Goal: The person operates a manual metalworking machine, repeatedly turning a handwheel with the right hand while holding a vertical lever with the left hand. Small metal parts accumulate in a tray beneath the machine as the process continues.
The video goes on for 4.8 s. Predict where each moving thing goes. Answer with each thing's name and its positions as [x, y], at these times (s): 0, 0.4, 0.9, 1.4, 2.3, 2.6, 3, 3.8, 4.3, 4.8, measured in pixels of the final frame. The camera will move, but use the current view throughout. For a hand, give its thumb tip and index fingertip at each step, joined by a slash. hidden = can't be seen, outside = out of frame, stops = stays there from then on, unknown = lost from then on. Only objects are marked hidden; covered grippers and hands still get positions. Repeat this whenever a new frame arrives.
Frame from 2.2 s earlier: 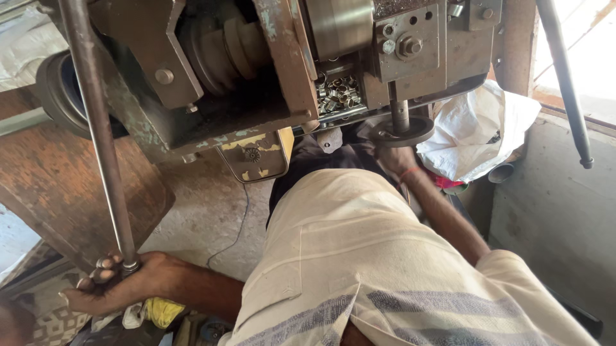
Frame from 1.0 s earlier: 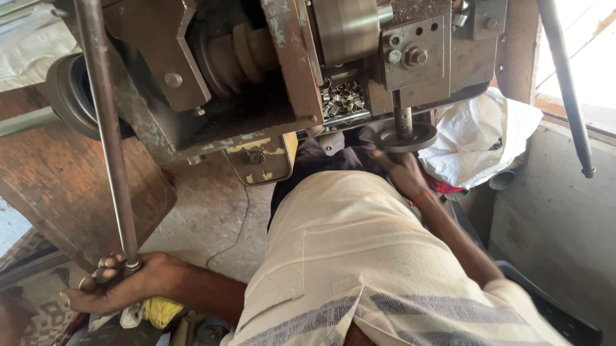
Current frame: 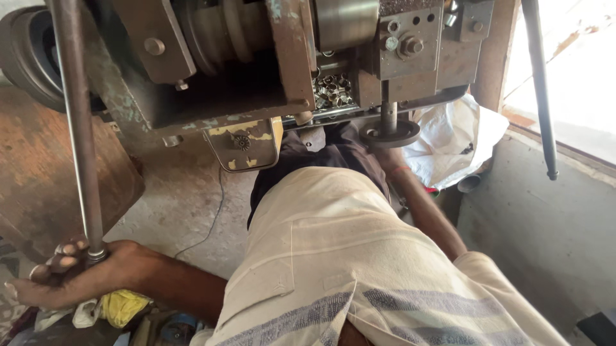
long steel lever: [80, 125] [88, 126] [85, 118] [84, 116] [82, 117] [87, 116] [84, 114] [81, 113] [80, 113] [74, 108]
left hand: [27, 296]/[57, 267] [32, 290]/[65, 266] [21, 289]/[60, 269] [18, 288]/[59, 269] [21, 289]/[56, 269] [40, 289]/[64, 268] [16, 289]/[50, 269] [21, 287]/[54, 269] [17, 302]/[55, 273] [13, 301]/[53, 274]
right hand: [374, 139]/[370, 137] [373, 158]/[370, 151] [393, 140]/[388, 143] [439, 132]/[410, 135] [407, 141]/[399, 139] [382, 146]/[379, 144] [382, 148]/[377, 140] [441, 124]/[407, 136] [395, 141]/[383, 147] [373, 156]/[369, 159]

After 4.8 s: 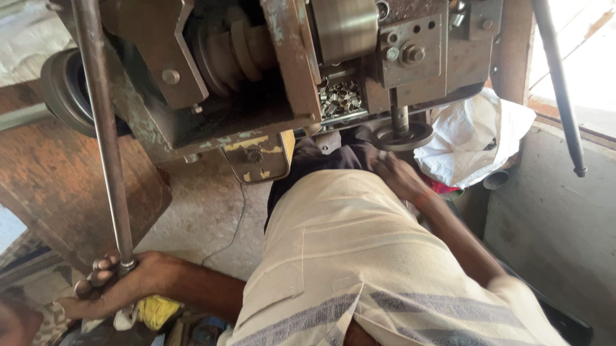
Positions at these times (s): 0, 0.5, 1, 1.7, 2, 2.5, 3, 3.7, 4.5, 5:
long steel lever: [104, 130] [117, 131] [107, 121] [102, 115] [102, 117] [103, 121] stops
left hand: [58, 308]/[91, 283] [78, 289]/[104, 272] [63, 302]/[90, 279] [54, 299]/[89, 282] [55, 301]/[89, 279] [56, 298]/[85, 281] [57, 295]/[87, 278] [62, 300]/[96, 279] [55, 301]/[83, 283] [55, 298]/[86, 280]
right hand: [386, 160]/[382, 164] [405, 144]/[411, 131] [379, 142]/[383, 139] [425, 134]/[405, 150] [447, 122]/[421, 147] [454, 118]/[426, 147] [386, 145]/[385, 144] [383, 151]/[379, 149] [448, 126]/[417, 136] [423, 135]/[408, 156]

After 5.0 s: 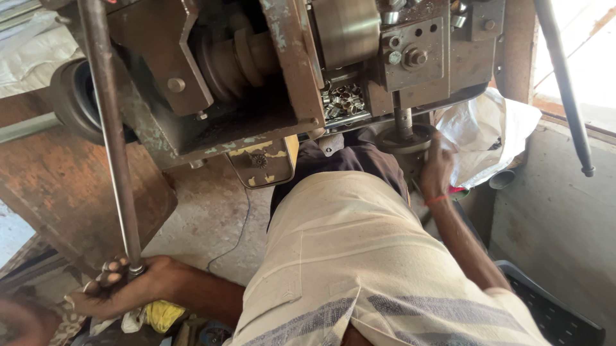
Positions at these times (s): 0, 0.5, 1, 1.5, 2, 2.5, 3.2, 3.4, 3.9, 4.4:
right hand: [429, 136]/[413, 157] [403, 158]/[394, 160] [386, 157]/[385, 156] [411, 139]/[395, 154] [459, 121]/[426, 144] [417, 138]/[410, 138] [390, 155]/[385, 155] [412, 138]/[405, 140] [450, 129]/[423, 136] [390, 146]/[387, 152]

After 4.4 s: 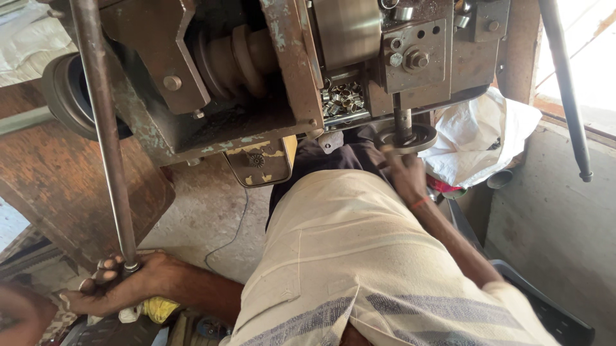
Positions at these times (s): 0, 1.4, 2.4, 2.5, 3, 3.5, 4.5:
right hand: [389, 145]/[387, 151] [396, 147]/[391, 156] [393, 144]/[396, 143] [425, 142]/[413, 139] [393, 153]/[393, 143] [387, 150]/[386, 151] [380, 152]/[381, 150]

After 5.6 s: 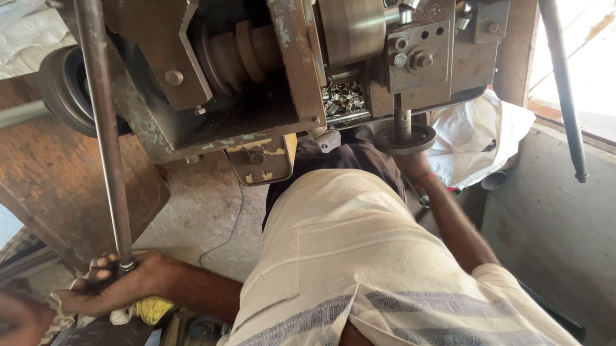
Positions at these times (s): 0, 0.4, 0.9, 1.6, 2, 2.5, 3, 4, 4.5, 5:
long steel lever: [107, 130] [102, 129] [107, 130] [111, 131] [102, 128] [99, 127] [98, 132] [132, 152] [122, 150] [107, 136]
left hand: [56, 302]/[88, 281] [56, 298]/[88, 281] [60, 298]/[87, 279] [77, 296]/[101, 279] [54, 304]/[87, 284] [53, 301]/[86, 283] [57, 303]/[84, 284] [72, 300]/[94, 276] [71, 310]/[91, 281] [59, 303]/[92, 283]
right hand: [396, 145]/[394, 141] [453, 131]/[422, 135] [412, 140]/[399, 155] [397, 147]/[399, 139] [404, 149]/[393, 142] [443, 133]/[417, 135] [443, 130]/[418, 147] [393, 149]/[388, 147] [388, 145]/[383, 154] [451, 121]/[417, 130]

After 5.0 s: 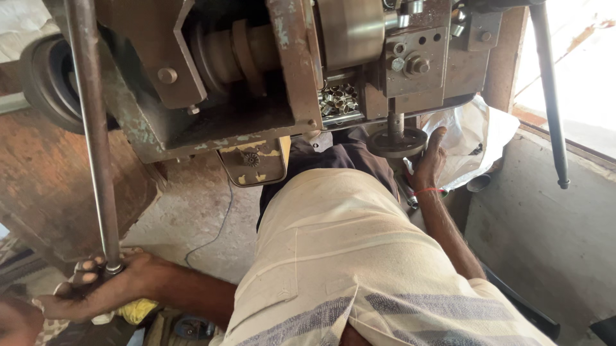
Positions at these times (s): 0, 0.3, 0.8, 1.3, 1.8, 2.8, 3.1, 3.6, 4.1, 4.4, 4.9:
long steel lever: [96, 132] [95, 125] [89, 121] [86, 122] [82, 123] [83, 126] [92, 126] [90, 125] stops
left hand: [41, 306]/[77, 285] [40, 304]/[74, 283] [41, 306]/[72, 285] [30, 314]/[67, 288] [30, 308]/[66, 287] [35, 306]/[65, 285] [47, 301]/[77, 282] [32, 304]/[69, 285] [31, 304]/[63, 286] [35, 302]/[65, 282] [36, 303]/[69, 285]
right hand: [445, 127]/[411, 135] [387, 150]/[384, 163] [381, 165]/[376, 166] [378, 162]/[374, 153] [411, 141]/[398, 163] [408, 150]/[399, 140] [385, 155]/[385, 153] [402, 151]/[395, 140] [440, 137]/[411, 140] [442, 134]/[412, 147] [409, 151]/[399, 151]

